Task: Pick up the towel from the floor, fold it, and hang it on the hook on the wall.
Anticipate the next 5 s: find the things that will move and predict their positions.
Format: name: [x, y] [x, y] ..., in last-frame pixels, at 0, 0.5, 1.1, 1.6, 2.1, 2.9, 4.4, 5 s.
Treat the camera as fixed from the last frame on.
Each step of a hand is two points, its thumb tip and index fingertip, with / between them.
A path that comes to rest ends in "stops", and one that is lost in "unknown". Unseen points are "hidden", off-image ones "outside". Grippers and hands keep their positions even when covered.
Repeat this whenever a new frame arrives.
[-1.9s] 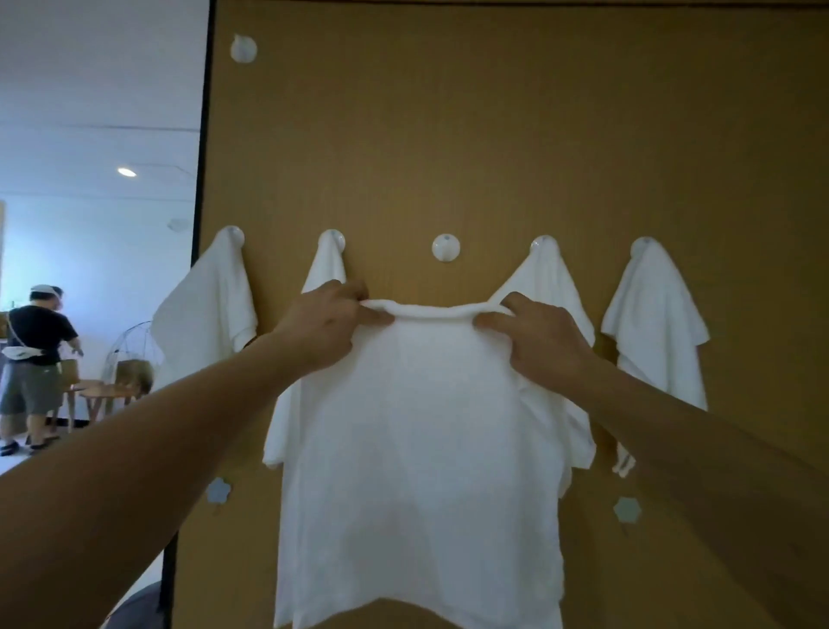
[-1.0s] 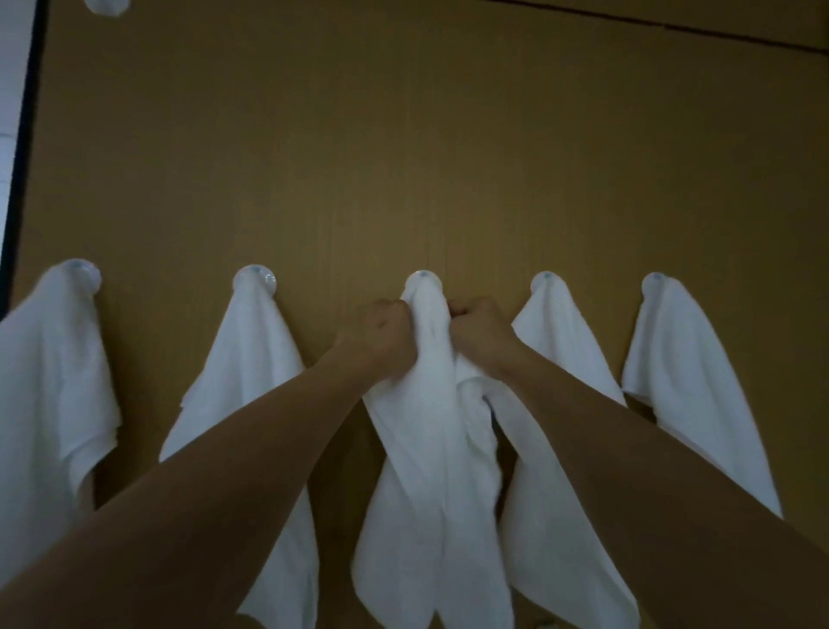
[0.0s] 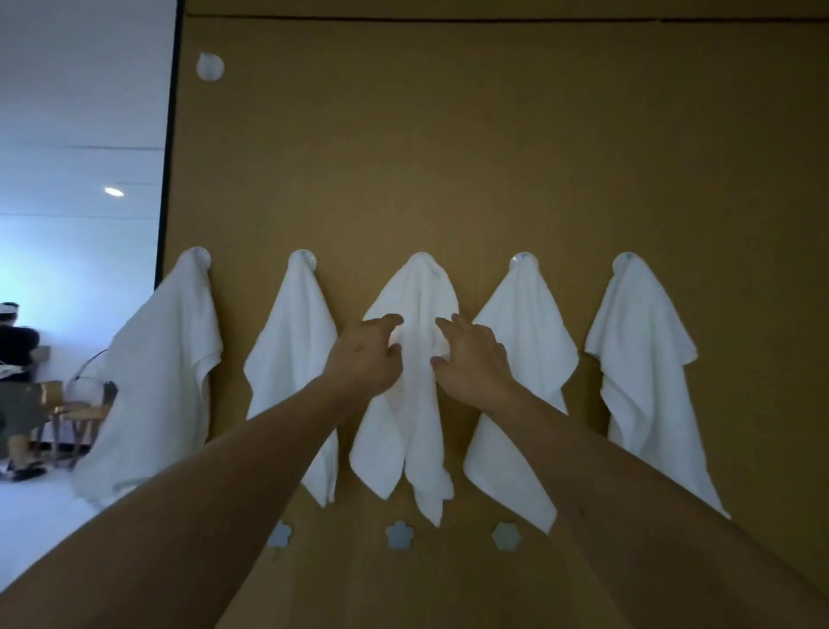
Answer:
left hand: [399, 339]/[401, 312] [203, 497]/[191, 438] unknown
right hand: [431, 354]/[441, 315] [284, 507]/[287, 433] unknown

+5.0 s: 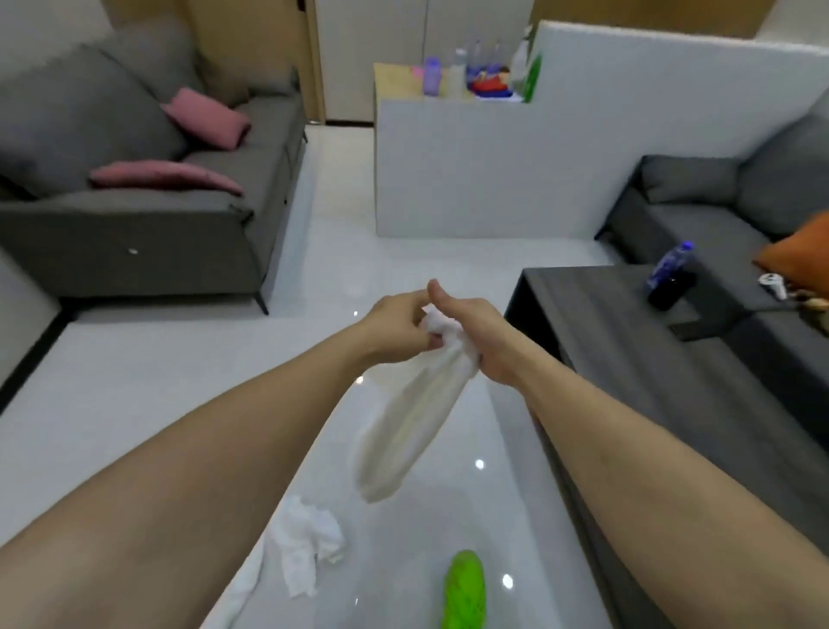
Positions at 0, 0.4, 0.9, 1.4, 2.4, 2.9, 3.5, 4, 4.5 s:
white towel: [417, 405] [535, 405] outside outside outside outside outside outside [794, 497]
left hand: [440, 336]/[452, 309] [563, 233]/[582, 232] outside outside outside outside outside [825, 469]/[824, 479] [786, 515]/[769, 509]
right hand: [421, 291]/[422, 332] [709, 418]/[745, 414] outside outside outside outside outside outside outside

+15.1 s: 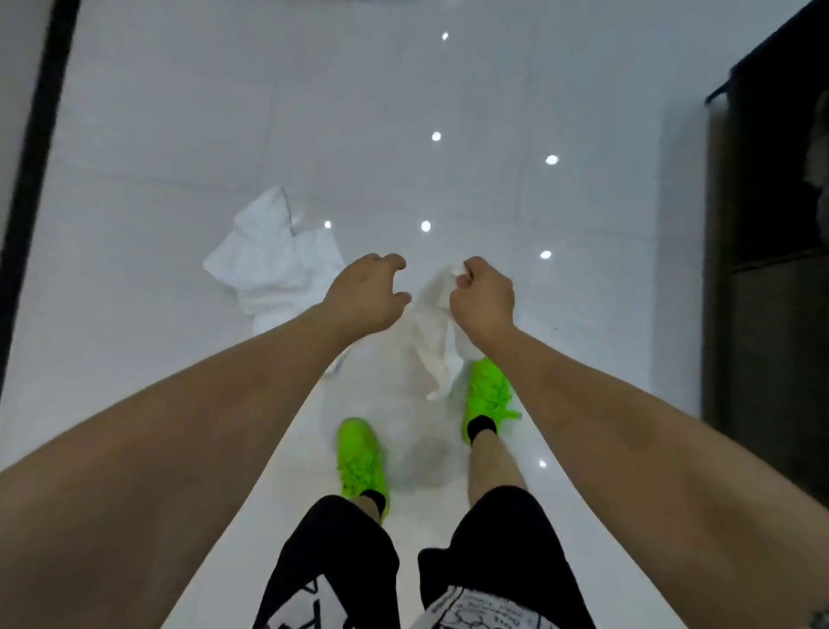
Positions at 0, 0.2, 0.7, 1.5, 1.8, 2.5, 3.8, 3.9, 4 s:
white towel: [438, 335] [520, 333] hidden hidden hidden hidden outside outside outside
left hand: [408, 291]/[401, 260] [556, 248]/[569, 149] unknown
right hand: [467, 286]/[457, 284] [623, 222]/[593, 231] unknown

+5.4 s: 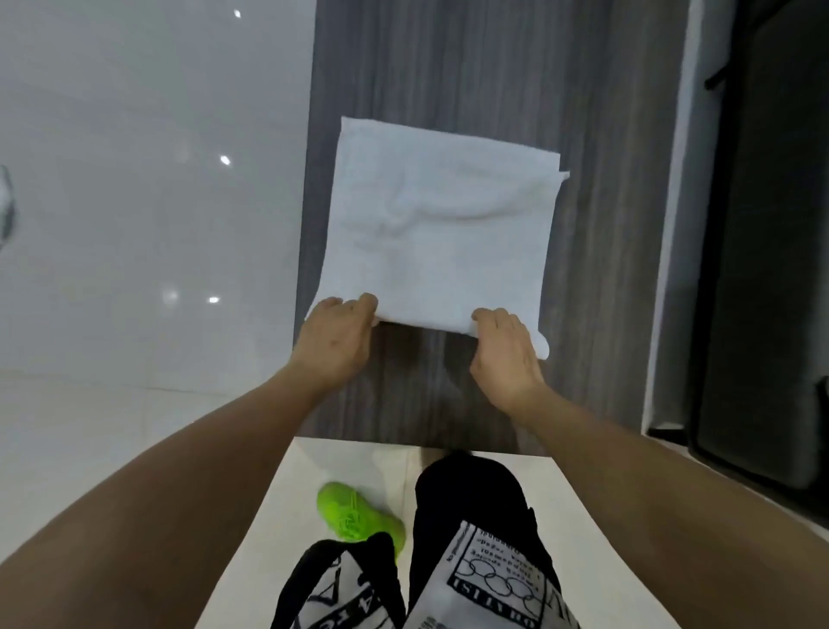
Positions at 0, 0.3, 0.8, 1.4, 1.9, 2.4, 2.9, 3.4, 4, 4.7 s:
white towel: [440, 231] [351, 375] hidden hidden hidden hidden hidden hidden hidden outside
left hand: [361, 320]/[362, 324] [206, 309]/[220, 286] unknown
right hand: [490, 353]/[477, 327] [441, 322]/[452, 314] unknown

